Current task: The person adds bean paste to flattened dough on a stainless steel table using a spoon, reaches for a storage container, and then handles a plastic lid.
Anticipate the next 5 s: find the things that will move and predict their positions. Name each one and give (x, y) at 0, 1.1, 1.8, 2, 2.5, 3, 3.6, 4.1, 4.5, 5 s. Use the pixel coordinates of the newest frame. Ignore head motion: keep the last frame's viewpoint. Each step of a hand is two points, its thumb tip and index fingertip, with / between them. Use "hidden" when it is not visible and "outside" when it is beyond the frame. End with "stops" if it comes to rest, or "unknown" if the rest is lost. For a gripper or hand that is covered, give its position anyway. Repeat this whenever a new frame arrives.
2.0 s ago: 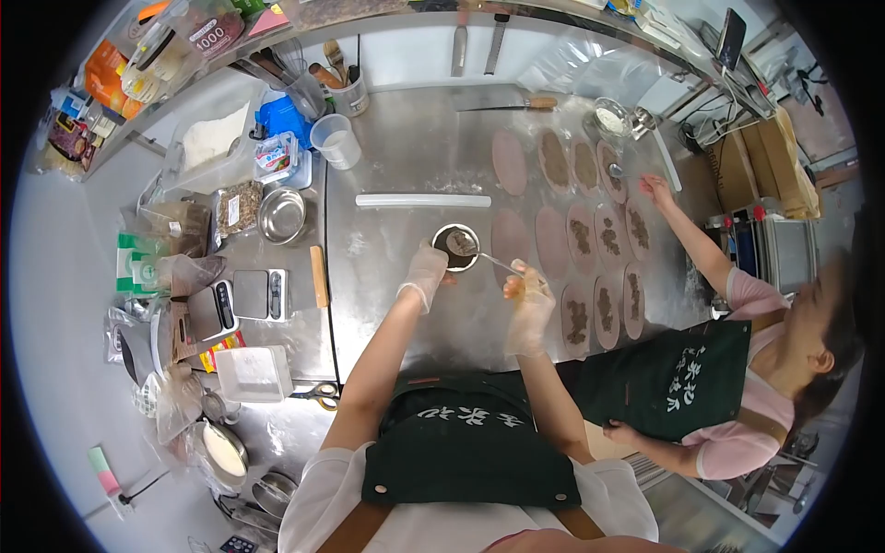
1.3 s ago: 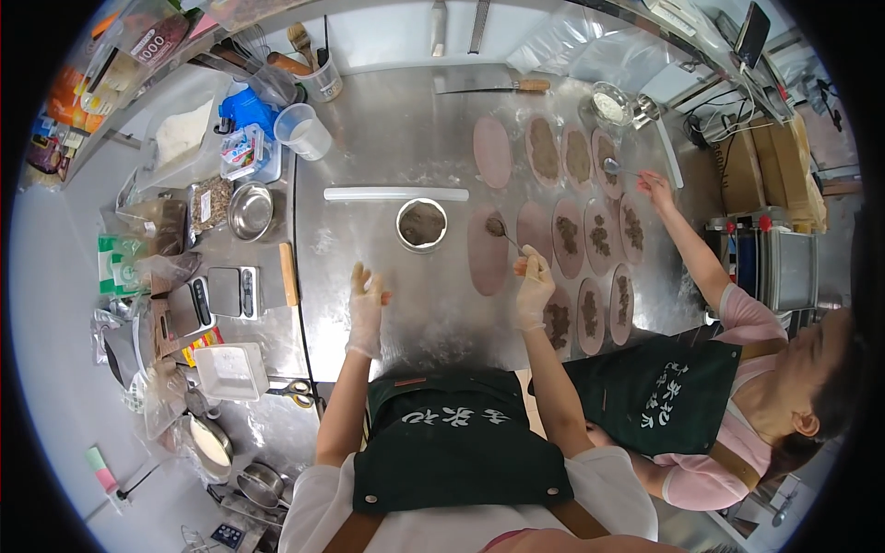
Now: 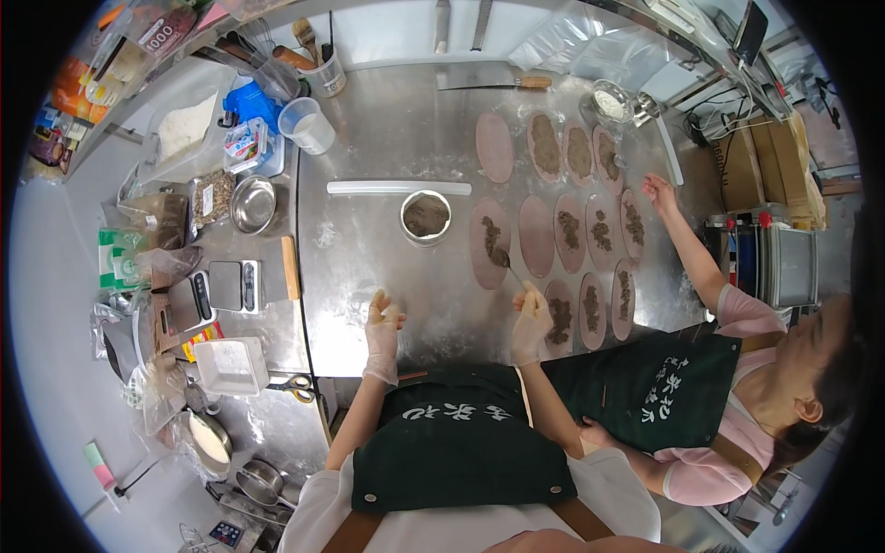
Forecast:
metal spoon: (510, 270) (529, 221) (428, 216) (431, 218) (440, 224) (451, 217) (517, 142) (513, 143) (516, 157) (518, 158)
left hand: (394, 307)/(381, 291) (391, 299)/(382, 284) (409, 239)/(399, 212) (412, 237)/(401, 210) (411, 234)/(400, 209) (377, 231)/(366, 219) (389, 247)/(378, 231) unknown
right hand: (531, 295)/(525, 284) (564, 250)/(554, 240) (427, 221)/(429, 217) (434, 215)/(435, 214) (462, 218)/(454, 218) (503, 219)/(492, 218) (540, 159)/(533, 152) (534, 158)/(528, 151) (538, 174)/(532, 167) unknown

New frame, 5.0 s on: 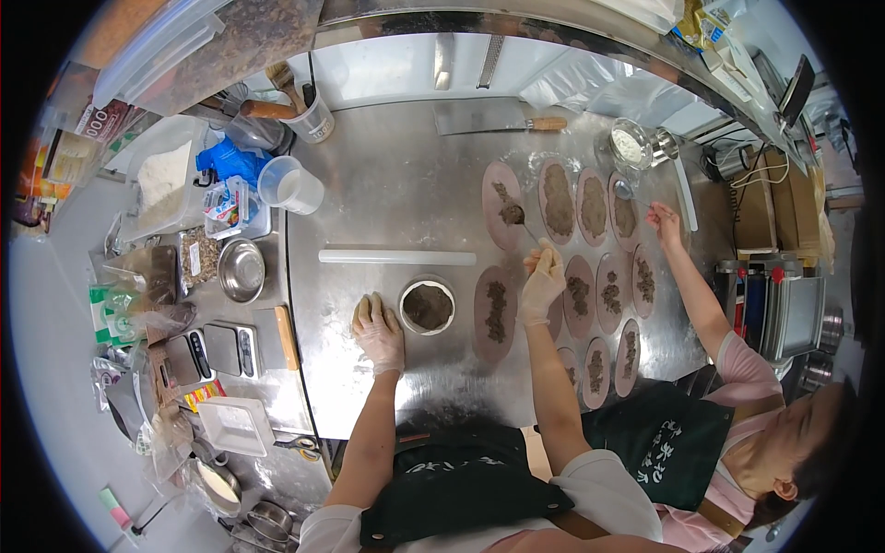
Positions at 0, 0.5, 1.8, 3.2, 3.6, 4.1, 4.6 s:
metal spoon: (528, 216) (530, 217) (559, 301) (429, 301) (438, 305) (452, 310) (471, 317)

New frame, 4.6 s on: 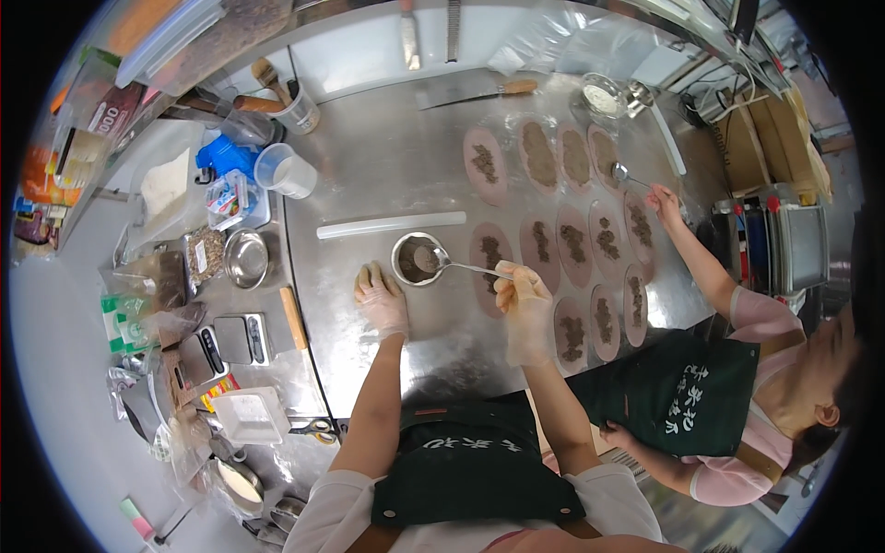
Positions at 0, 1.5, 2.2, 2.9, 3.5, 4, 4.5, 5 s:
metal spoon: (463, 267) (563, 272) (563, 265) (564, 269) (596, 277) (598, 270) (592, 247) (580, 245)
right hand: (518, 270)/(502, 268) (582, 294)/(576, 283) (580, 285)/(574, 275) (592, 287)/(584, 281) (617, 302)/(611, 293) (620, 290)/(614, 281) (608, 273)/(605, 262) (600, 268)/(596, 258)

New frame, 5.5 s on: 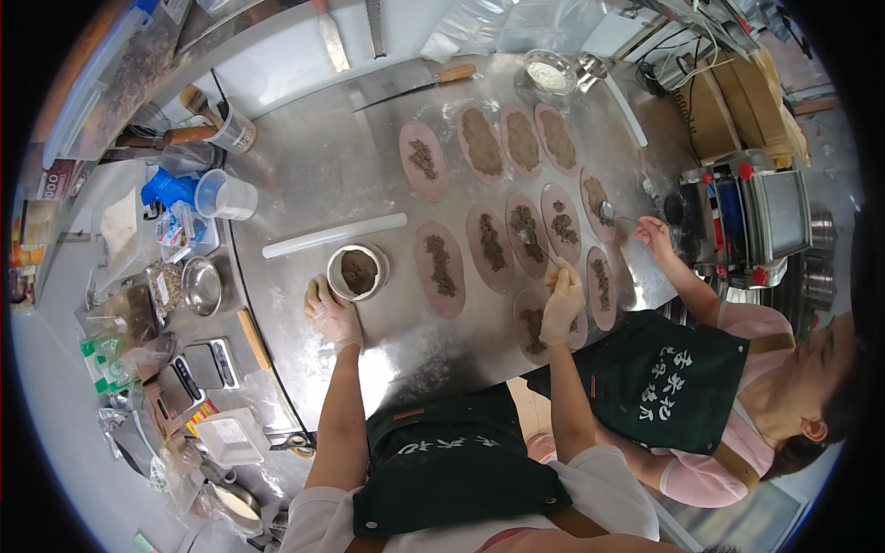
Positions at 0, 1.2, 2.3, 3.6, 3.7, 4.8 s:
metal spoon: (541, 249) hidden (398, 278) (450, 158) (446, 155) (452, 139)
white jar of bean paste: (358, 271) (358, 271) (373, 266) (292, 162) stops
left hand: (336, 291)/(322, 276) (340, 288)/(323, 277) (360, 265)/(346, 253) (336, 273)/(324, 263) stops
right hand: (565, 269)/(560, 260) (355, 297)/(356, 295) (447, 293)/(439, 287) (487, 159)/(477, 158) (485, 155)/(475, 155) (489, 136)/(479, 137)

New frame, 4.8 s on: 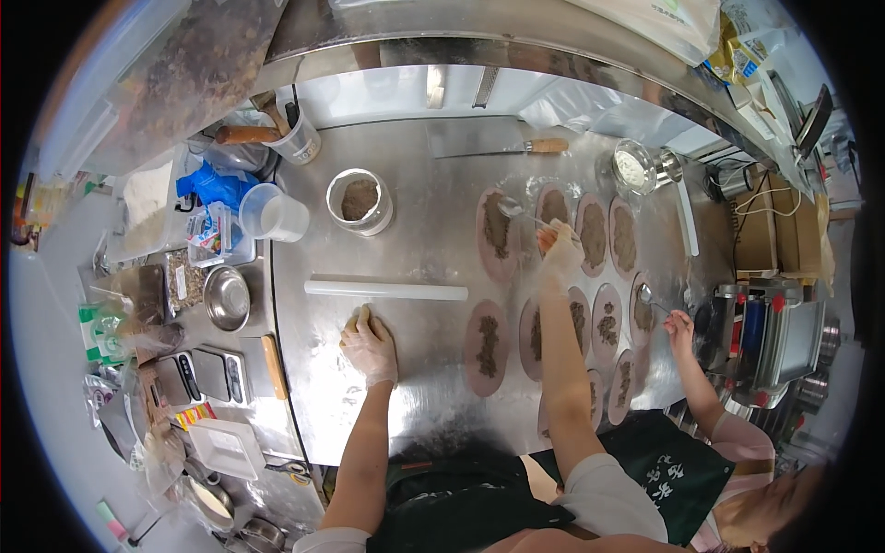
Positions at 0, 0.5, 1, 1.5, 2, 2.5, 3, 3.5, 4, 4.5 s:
metal spoon: (527, 216) (511, 210) (517, 244) (525, 261) (523, 260) (524, 235) (524, 221) (516, 237) (524, 258) (525, 261)
right hand: (564, 224)/(554, 222) (543, 213)/(536, 211) (549, 247)/(540, 245) (565, 270)/(553, 267) (560, 272)/(549, 268) (560, 250)/(548, 245) (561, 237)/(549, 234) (551, 245)/(543, 243) (562, 266)/(550, 264) (564, 278)/(554, 274)

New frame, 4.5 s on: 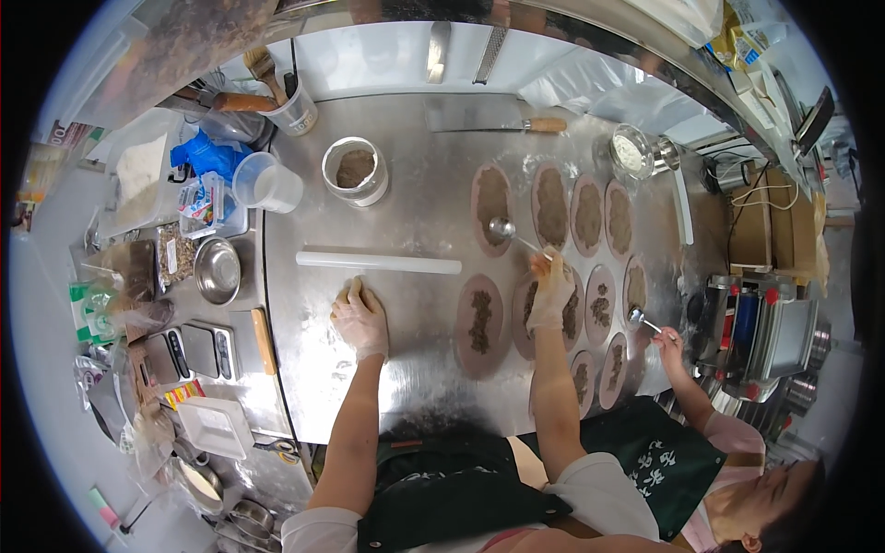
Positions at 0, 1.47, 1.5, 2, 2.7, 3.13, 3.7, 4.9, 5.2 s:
metal spoon: (519, 238) (513, 244) (513, 238) (522, 187) (523, 244) (505, 310) (504, 317) (506, 348) (500, 348)
white plastic rolling pin: (378, 261) (378, 261) (378, 261) (372, 266) (328, 270) stops
left hand: (365, 292)/(356, 281) (365, 293)/(353, 279) (365, 292)/(353, 278) (379, 273)/(377, 248) (343, 284)/(327, 263) (380, 338)/(372, 320) stops
right hand: (558, 256)/(548, 252) (552, 253)/(542, 251) (551, 249)/(541, 247) (552, 204)/(543, 200) (556, 262)/(550, 257) (539, 322)/(530, 318) (539, 331)/(530, 324) (540, 363)/(531, 357) (535, 362)/(526, 356)

